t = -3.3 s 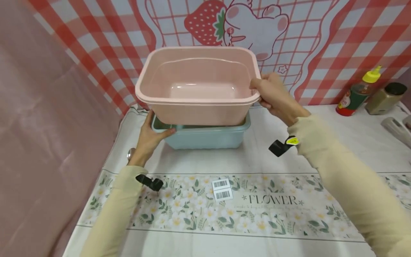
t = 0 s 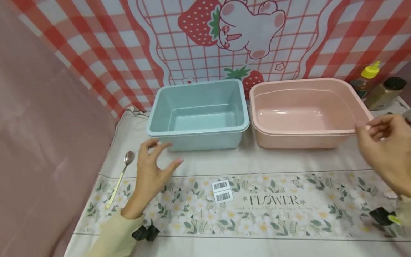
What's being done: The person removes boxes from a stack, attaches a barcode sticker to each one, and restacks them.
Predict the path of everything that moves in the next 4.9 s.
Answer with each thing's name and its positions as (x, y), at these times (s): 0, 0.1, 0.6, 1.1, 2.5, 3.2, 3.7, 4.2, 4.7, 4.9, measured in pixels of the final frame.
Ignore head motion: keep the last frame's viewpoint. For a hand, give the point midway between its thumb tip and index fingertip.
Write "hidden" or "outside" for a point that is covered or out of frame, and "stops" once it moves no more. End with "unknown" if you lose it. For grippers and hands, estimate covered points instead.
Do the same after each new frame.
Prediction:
white barcode sticker: (221, 186) (221, 186) (221, 186) (223, 184) (248, 182) (251, 185) (259, 180) (258, 177) (257, 171) (250, 172)
white barcode sticker: (223, 196) (223, 196) (223, 196) (225, 195) (251, 196) (253, 198) (253, 197) (248, 198) (237, 200) (237, 200)
light blue sticker backing sheet: (222, 191) (222, 191) (222, 191) (223, 189) (249, 190) (252, 193) (253, 190) (248, 191) (238, 195) (238, 195)
left hand: (176, 150) (189, 164) (217, 188) (219, 186) (246, 187) (250, 188) (246, 189) (240, 192) (231, 179) (243, 176)

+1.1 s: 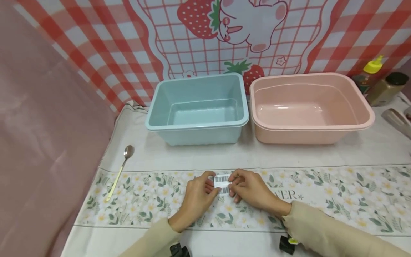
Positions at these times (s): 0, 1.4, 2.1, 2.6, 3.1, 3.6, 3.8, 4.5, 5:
white barcode sticker: (222, 178) (246, 177) (249, 180) (257, 175) (256, 172) (255, 166) (248, 167) (244, 163) (238, 161)
white barcode sticker: (223, 190) (249, 191) (251, 193) (251, 192) (246, 193) (236, 195) stops
light blue sticker backing sheet: (222, 184) (248, 185) (250, 188) (251, 185) (246, 187) (236, 190) stops
left hand: (218, 181) (244, 183) (249, 184) (245, 184) (239, 187) (230, 174) (242, 171) (240, 164) (229, 162)
right hand: (228, 184) (246, 180) (249, 180) (254, 173) (259, 166) (258, 161) (253, 161) (243, 170) (249, 163)

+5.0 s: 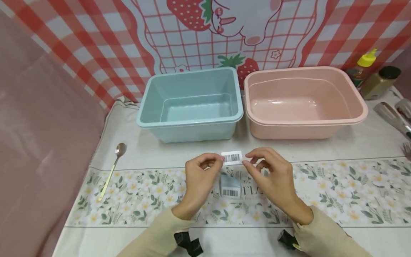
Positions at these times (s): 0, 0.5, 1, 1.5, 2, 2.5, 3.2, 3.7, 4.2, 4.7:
white barcode sticker: (232, 158) (226, 160) (208, 154) (197, 144) (191, 136) (191, 134) stops
left hand: (223, 159) (218, 161) (200, 154) (189, 145) (185, 137) (184, 134) (184, 133) (188, 135) (192, 137) (198, 141)
right hand: (243, 159) (235, 160) (215, 153) (204, 148) (199, 143) (199, 141) (199, 141) (198, 142) (196, 141) (204, 145)

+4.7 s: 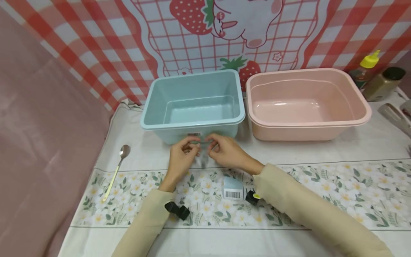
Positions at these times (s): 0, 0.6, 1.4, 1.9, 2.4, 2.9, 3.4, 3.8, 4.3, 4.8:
white barcode sticker: (232, 194) (232, 194) (237, 190) (245, 179) (248, 180) (249, 182) (248, 182) (249, 179) (249, 180) (251, 184)
light blue sticker backing sheet: (232, 188) (232, 188) (237, 186) (245, 180) (247, 181) (245, 178) (244, 179) (235, 181) (229, 176) hidden
left hand: (200, 143) (223, 180) (233, 188) (246, 180) (248, 180) (247, 180) (240, 172) (228, 176) (231, 177) (245, 184)
right hand: (206, 146) (242, 182) (244, 186) (247, 179) (251, 181) (250, 181) (251, 182) (255, 180) (253, 181) (256, 183)

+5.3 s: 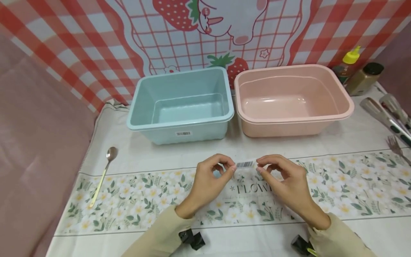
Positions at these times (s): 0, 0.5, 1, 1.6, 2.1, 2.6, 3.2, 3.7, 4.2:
white barcode sticker: (245, 164) (259, 161) (292, 139) (289, 130) stops
left hand: (236, 166) (249, 161) (279, 148) (279, 141) (279, 139) (283, 138) (286, 136) (273, 149) (185, 119)
right hand: (258, 166) (270, 161) (299, 142) (299, 134) (299, 132) (295, 135) (292, 132) (290, 140) (336, 108)

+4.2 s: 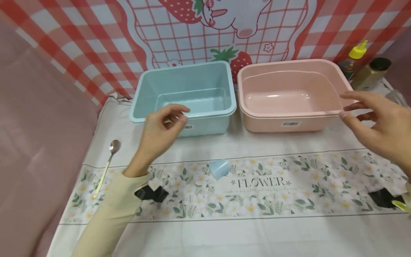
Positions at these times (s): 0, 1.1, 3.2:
pink plastic tub: (293, 95) (294, 96) (292, 55)
white barcode sticker: (290, 124) (291, 125) (282, 89)
left hand: (188, 114) (146, 108) (145, 108)
right hand: (340, 104) (337, 101) (358, 55)

